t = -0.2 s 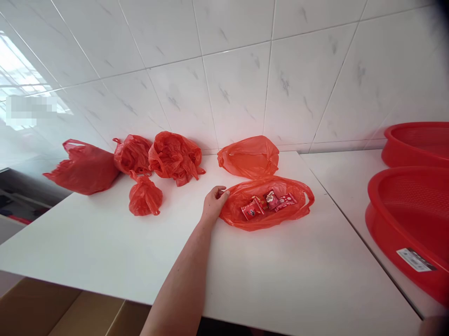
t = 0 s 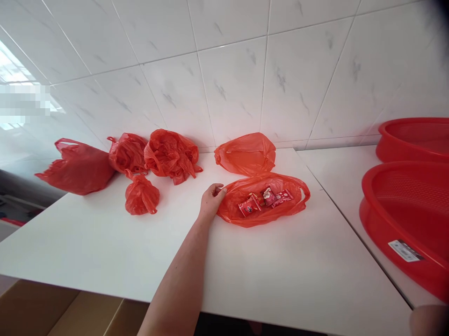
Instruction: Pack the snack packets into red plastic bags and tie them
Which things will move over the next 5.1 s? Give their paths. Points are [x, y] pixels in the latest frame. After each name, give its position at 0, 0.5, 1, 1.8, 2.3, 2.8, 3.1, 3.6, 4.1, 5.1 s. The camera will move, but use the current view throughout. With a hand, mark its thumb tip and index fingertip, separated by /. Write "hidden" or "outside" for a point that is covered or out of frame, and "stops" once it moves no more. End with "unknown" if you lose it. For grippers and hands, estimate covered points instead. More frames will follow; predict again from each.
red plastic bag: [262, 201] [262, 201] [248, 203] [255, 183] [246, 186] [242, 193] [253, 180] [254, 195] [254, 201] [259, 209]
left hand: [226, 190]/[224, 188] [226, 190]/[225, 187] [225, 191]/[222, 187] [207, 160]/[204, 165] [195, 148]/[192, 148] [214, 210]/[212, 186] [225, 170]/[228, 169] [233, 175]/[235, 173] unknown

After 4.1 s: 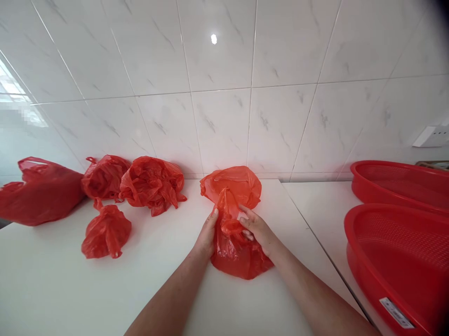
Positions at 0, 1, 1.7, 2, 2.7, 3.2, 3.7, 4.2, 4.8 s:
red plastic bag: [237, 245] [243, 255] [244, 256] [244, 251] [239, 227] [237, 245] [212, 228] [127, 228] [114, 230]
small knotted red plastic bag: [106, 233] [106, 233] [106, 233] [106, 233] [106, 233] [106, 233] [106, 233] [106, 233] [93, 241]
right hand: [240, 217]/[237, 206] [249, 215]/[240, 234] [247, 225]/[238, 221] [248, 217]/[243, 214] [266, 214]/[262, 211] [236, 238]/[232, 231] [241, 225]/[241, 216] [238, 232]/[236, 232] [238, 234]/[236, 234]

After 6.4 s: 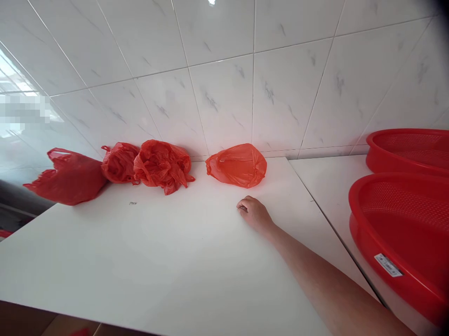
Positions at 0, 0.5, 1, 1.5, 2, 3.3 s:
right hand: [242, 210]/[239, 213] [243, 210]/[240, 213] [243, 210]/[239, 213] [243, 210]/[239, 212] [241, 227]/[235, 220] [245, 226]/[239, 220]

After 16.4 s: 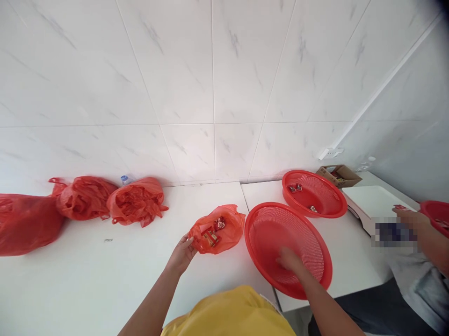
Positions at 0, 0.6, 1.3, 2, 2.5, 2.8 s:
red plastic bag: [217, 231] [217, 228] [218, 226] [221, 224] [217, 245] [215, 246]
handful of small snack packets: [214, 232] [214, 232] [214, 232] [218, 221] hidden hidden
left hand: [195, 237]/[194, 232] [194, 238]/[192, 230] [199, 224]/[197, 220] [184, 215]/[190, 202] [192, 224]/[194, 209] [200, 226]/[202, 210]
right hand: [276, 254]/[281, 256] [237, 238]/[236, 235] [241, 220]/[244, 206] [252, 219]/[257, 225] [239, 220]/[238, 225] [233, 208]/[229, 218]

